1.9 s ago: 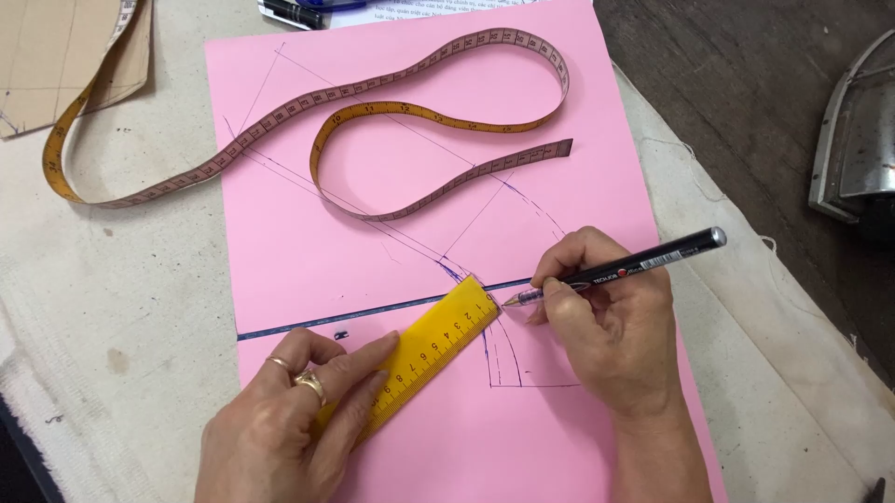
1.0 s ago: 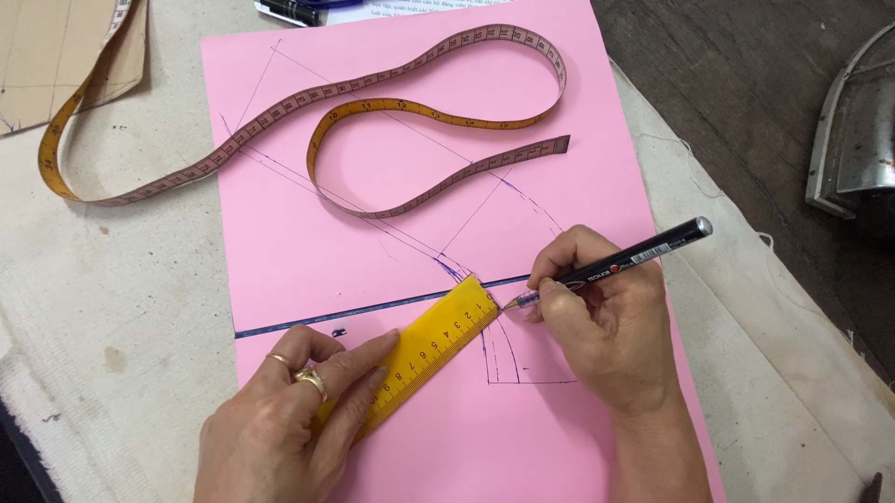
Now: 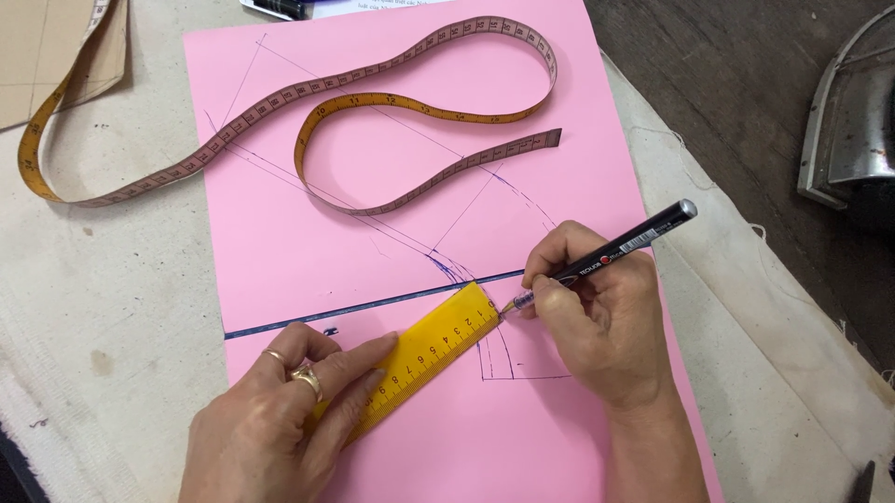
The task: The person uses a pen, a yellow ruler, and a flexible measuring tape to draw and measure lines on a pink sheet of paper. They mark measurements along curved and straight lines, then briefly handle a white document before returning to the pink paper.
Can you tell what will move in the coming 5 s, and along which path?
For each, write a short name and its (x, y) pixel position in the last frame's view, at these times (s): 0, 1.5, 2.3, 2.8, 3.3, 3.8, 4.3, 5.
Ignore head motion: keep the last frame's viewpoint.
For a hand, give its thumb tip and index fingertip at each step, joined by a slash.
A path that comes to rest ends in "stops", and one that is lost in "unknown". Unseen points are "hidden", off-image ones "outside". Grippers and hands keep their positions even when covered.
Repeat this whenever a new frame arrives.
black pen: (598, 260) (632, 346) (644, 344) (638, 344) (645, 346) stops
yellow ruler: (387, 377) (283, 419) (272, 431) (261, 434) (257, 437) (262, 435) (265, 424) (270, 415)
left hand: (365, 383)/(390, 340) (374, 364)/(397, 339) (380, 367)/(405, 340) (375, 367)/(401, 338) (379, 370)/(406, 346) (377, 371)/(408, 345) (380, 364)/(410, 342) (377, 363)/(410, 341)
right hand: (545, 282)/(527, 292) (574, 343)/(564, 337) (587, 347)/(568, 346) (580, 345)/(566, 345) (590, 355)/(571, 357) (585, 355)/(570, 355) (587, 361)/(572, 364) (589, 363)/(574, 367)

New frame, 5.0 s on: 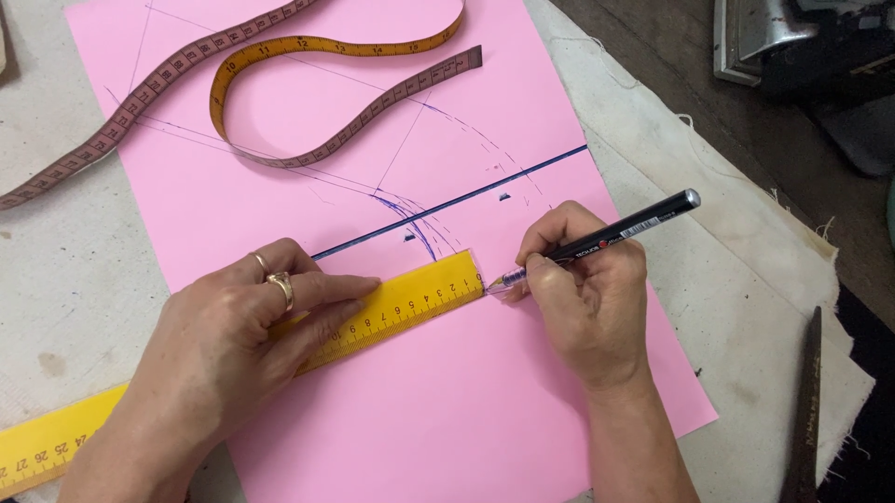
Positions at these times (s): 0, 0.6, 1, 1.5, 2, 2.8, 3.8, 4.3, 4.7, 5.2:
black pen: (593, 243) (589, 241) (611, 238) (653, 231) (655, 228) (657, 200) (639, 288) stops
yellow ruler: (240, 369) (239, 368) (228, 370) (107, 246) (71, 19) outside stops
flexible measuring tape: (266, 21) (266, 21) (266, 21) (266, 21) (266, 21) outside outside outside outside outside
left hand: (343, 308)/(372, 283) (341, 307)/(367, 281) (342, 308)/(366, 280) (237, 86)/(237, 76) outside (508, 84)/(514, 88) (421, 172)/(427, 175) (407, 181)/(407, 184) (404, 168)/(392, 176) (393, 167)/(388, 173)
right hand: (541, 262)/(527, 268) (535, 261)/(523, 271) (550, 240)/(534, 244) (612, 178)/(599, 161) (653, 188)/(680, 162) (712, 211)/(718, 176) (516, 212)/(527, 182) (450, 204)/(459, 209) (455, 191)/(455, 195) (449, 185)/(456, 187)

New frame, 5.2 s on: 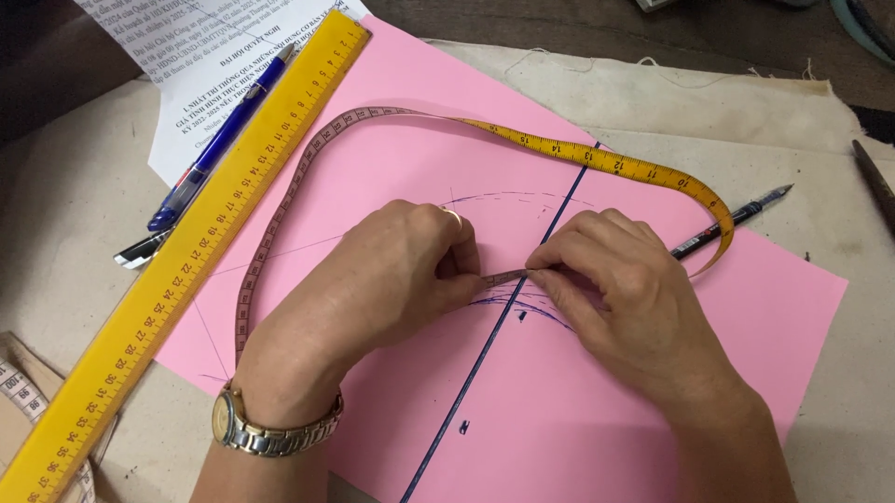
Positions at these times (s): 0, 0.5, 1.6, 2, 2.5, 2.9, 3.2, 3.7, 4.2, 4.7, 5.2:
left hand: (466, 285)/(462, 291) (482, 292)/(458, 296) (484, 297)/(464, 295) (493, 296)/(464, 293) (484, 296)/(463, 294) (467, 291)/(463, 290) (468, 287)/(466, 285) (474, 289)/(475, 285) (487, 295)/(470, 286) (464, 291)/(466, 290) (469, 291)/(469, 288)

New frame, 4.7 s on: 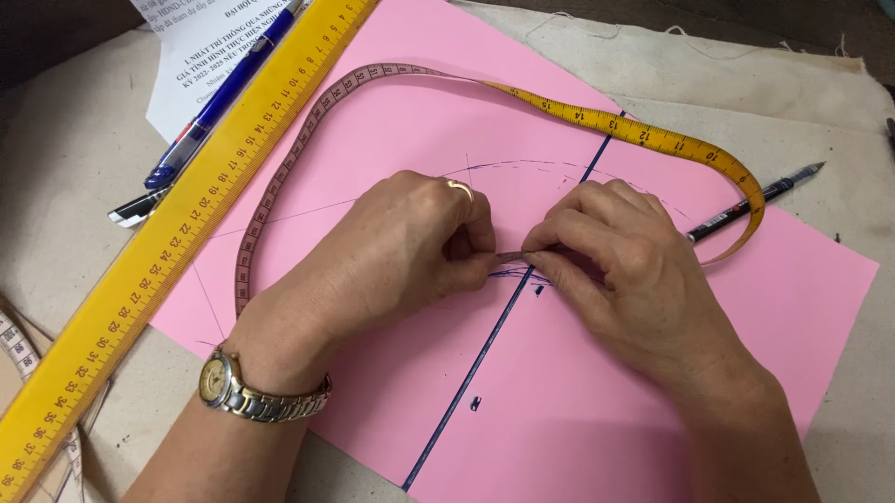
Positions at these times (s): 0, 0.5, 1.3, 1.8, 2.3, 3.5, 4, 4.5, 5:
left hand: (471, 266)/(473, 264) (476, 266)/(476, 263) (494, 268)/(482, 266) (485, 264)/(477, 262) (473, 270)/(476, 265) (499, 260)/(491, 255) (490, 252)/(490, 259) stops

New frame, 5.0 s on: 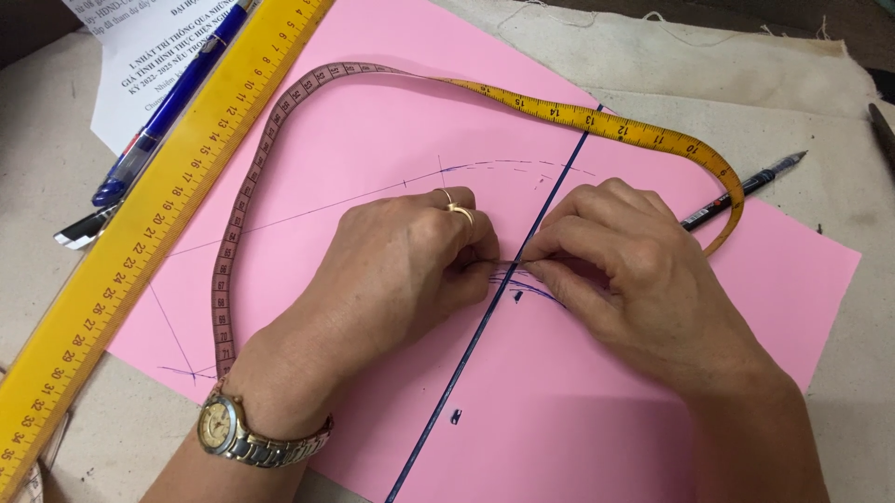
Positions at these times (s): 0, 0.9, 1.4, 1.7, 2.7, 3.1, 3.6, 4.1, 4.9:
left hand: (472, 265)/(478, 264) (471, 266)/(479, 263) (471, 263)/(480, 261) (473, 262)/(481, 260) (501, 261)/(493, 256) (496, 264)/(491, 257) (486, 261)/(490, 261) (494, 258)/(493, 256) (497, 257)/(493, 256)
right hand: (530, 264)/(530, 264) (526, 262)/(533, 261) (527, 263)/(536, 264) (528, 262)/(534, 261) (521, 267)/(536, 269) (518, 268)/(535, 268) (553, 266)/(551, 268) (551, 266)/(554, 273) (556, 263)/(559, 275)

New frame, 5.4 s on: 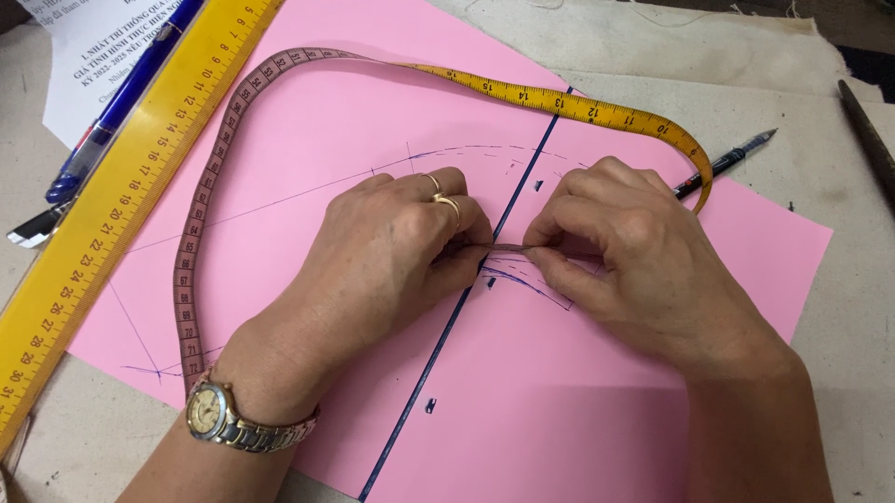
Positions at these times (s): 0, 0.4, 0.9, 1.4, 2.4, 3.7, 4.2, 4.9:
left hand: (474, 243)/(467, 244) (489, 250)/(483, 236) (495, 245)/(484, 250) (493, 251)/(500, 255) (495, 251)/(505, 258) (538, 254)/(531, 249) (534, 261)/(523, 258) (530, 259)/(529, 252)
right hand: (528, 253)/(536, 260) (525, 251)/(531, 255) (528, 249)/(537, 254) (575, 268)/(566, 250) (566, 261)/(569, 263) (565, 264)/(568, 257) (563, 268)/(569, 261) (602, 264)/(603, 270)

